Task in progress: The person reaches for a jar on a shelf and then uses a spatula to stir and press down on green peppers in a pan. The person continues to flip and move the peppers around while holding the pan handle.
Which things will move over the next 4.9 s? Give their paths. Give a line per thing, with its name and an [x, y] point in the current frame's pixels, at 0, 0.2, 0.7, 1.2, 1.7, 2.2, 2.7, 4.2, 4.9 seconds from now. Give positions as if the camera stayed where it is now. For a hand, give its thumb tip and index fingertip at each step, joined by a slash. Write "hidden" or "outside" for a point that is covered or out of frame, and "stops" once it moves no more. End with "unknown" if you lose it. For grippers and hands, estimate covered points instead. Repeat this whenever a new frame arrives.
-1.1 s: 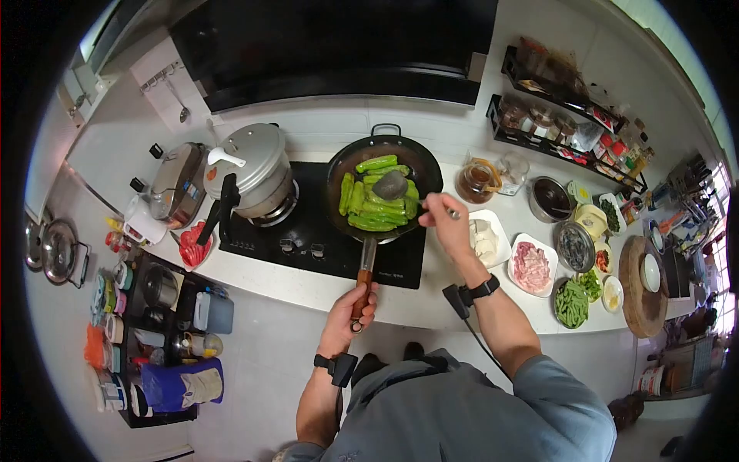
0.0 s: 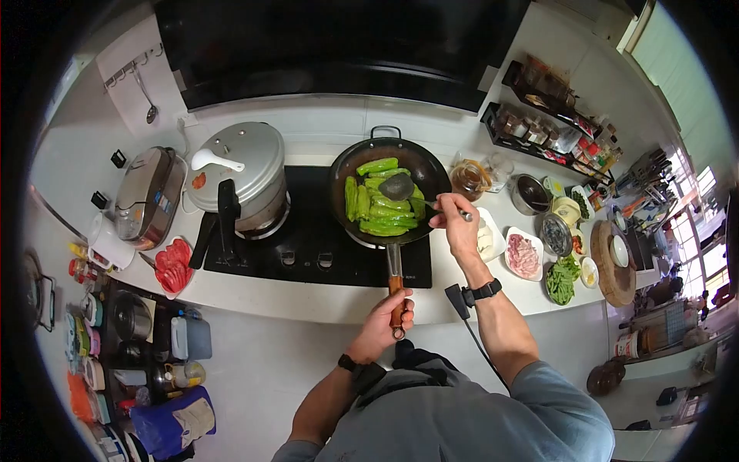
metal ladle spatula: [413, 196] [417, 190] [418, 179] [420, 182] [432, 193] [433, 208] [424, 207] [427, 221] [417, 231]
pile of green peppers: [382, 199] [382, 200] [390, 200] [393, 202] [399, 205] [398, 203] stops
right hand: [446, 195]/[437, 198] [448, 191]/[439, 194] [448, 182]/[438, 184] [441, 183]/[434, 188] [461, 218]/[456, 212] [454, 245]/[449, 240] [453, 220]/[446, 224] [463, 224]/[457, 236] [471, 225]/[460, 236]

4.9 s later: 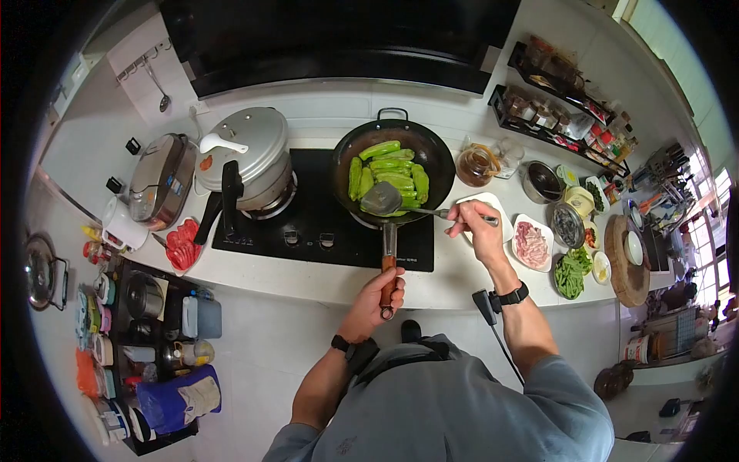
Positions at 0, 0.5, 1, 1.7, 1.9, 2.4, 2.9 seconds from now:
metal ladle spatula: [409, 209] [415, 210] [420, 197] [427, 190] [426, 192] [445, 176] [441, 183]
right hand: [464, 204]/[454, 216] [460, 200]/[452, 214] [470, 192]/[460, 203] [469, 186]/[461, 198] [469, 188]/[461, 199] [449, 196]/[454, 197] [454, 200]/[455, 207]

